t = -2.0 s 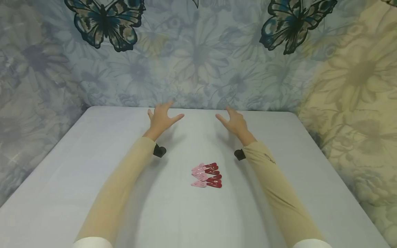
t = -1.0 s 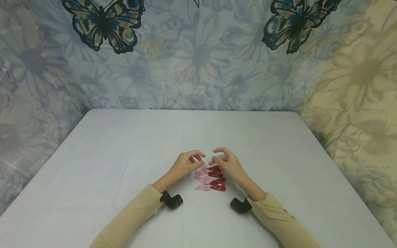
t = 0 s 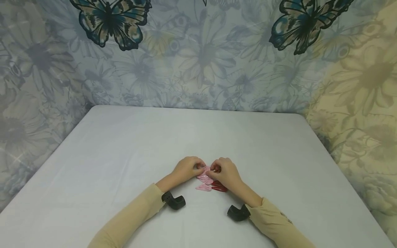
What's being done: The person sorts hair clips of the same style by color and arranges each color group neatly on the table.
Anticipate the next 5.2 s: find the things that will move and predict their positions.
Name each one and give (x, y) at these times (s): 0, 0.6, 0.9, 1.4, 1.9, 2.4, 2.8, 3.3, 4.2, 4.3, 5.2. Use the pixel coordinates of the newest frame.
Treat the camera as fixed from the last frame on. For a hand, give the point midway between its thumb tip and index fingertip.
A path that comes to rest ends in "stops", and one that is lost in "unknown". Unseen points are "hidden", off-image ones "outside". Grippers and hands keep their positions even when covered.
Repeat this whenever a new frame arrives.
pink snap hair clip: (204, 169) (204, 167) (204, 165) (184, 148) (150, 130) (140, 132) stops
pink snap hair clip: (206, 172) (206, 172) (205, 172) (204, 171) (204, 172) (205, 171) (205, 171) (205, 172) (194, 143) (187, 137) (154, 131)
left hand: (210, 170) (209, 169) (207, 167) (189, 149) (155, 130) (145, 131) stops
right hand: (214, 173) (212, 173) (212, 173) (211, 171) (210, 171) (211, 172) (210, 172) (211, 171) (200, 140) (192, 136) (161, 128)

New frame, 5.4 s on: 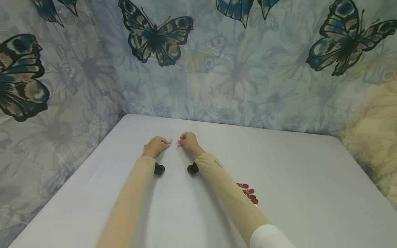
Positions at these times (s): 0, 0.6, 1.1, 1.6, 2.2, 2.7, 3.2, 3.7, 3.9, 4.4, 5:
pink snap hair clip: (233, 196) (233, 196) (233, 196) (233, 196) (233, 196) (233, 196) (233, 196) (233, 196) (233, 196) (233, 196) (232, 188)
right hand: (183, 140) (182, 141) (183, 141) (184, 142) (193, 131) (216, 137) (239, 161) (242, 188) (242, 193) (244, 197) (241, 186)

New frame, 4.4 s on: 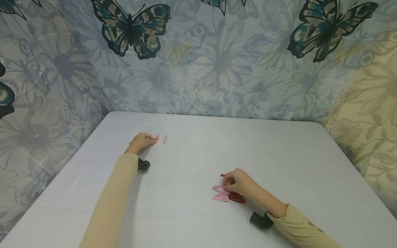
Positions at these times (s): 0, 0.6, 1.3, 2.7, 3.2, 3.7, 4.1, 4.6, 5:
pink snap hair clip: (220, 188) (218, 180) (212, 159) (180, 137) (175, 139) stops
right hand: (230, 189) (227, 177) (216, 158) (185, 136) (181, 137) (179, 137) stops

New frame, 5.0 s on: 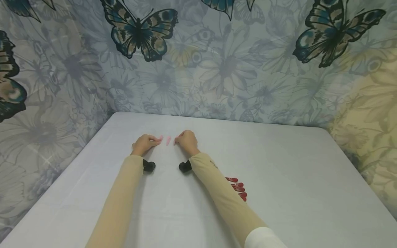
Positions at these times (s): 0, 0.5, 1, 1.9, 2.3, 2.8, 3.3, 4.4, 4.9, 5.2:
pink snap hair clip: (223, 194) (223, 194) (223, 194) (223, 194) (223, 194) (223, 194) (222, 195) (215, 167) (204, 155) (195, 146)
right hand: (182, 141) (191, 133) (199, 128) (232, 175) (233, 190) (230, 199) (230, 197) (220, 164) (208, 153) (200, 145)

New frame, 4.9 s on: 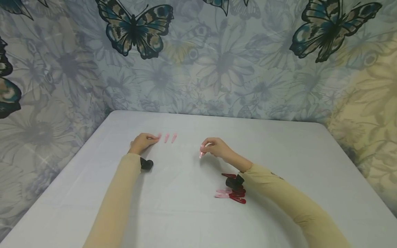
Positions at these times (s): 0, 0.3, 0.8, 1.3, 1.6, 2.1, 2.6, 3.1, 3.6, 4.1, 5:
pink snap hair clip: (202, 152) (193, 143) (184, 137) (183, 137) stops
right hand: (206, 150) (197, 142) (188, 135) (188, 136) (186, 137) (185, 136) (187, 137) (186, 136) (192, 136) (210, 143) (234, 191)

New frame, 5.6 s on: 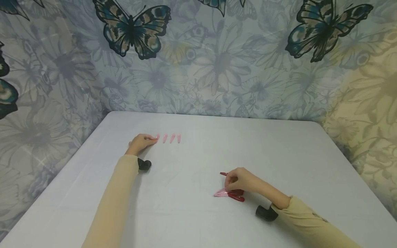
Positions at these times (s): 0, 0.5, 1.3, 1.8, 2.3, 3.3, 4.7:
pink snap hair clip: (222, 190) (224, 176) (227, 173) (223, 167) (215, 151) (190, 139) (186, 138)
right hand: (232, 189) (233, 176) (233, 170) (227, 163) (219, 147) (195, 136) (192, 137)

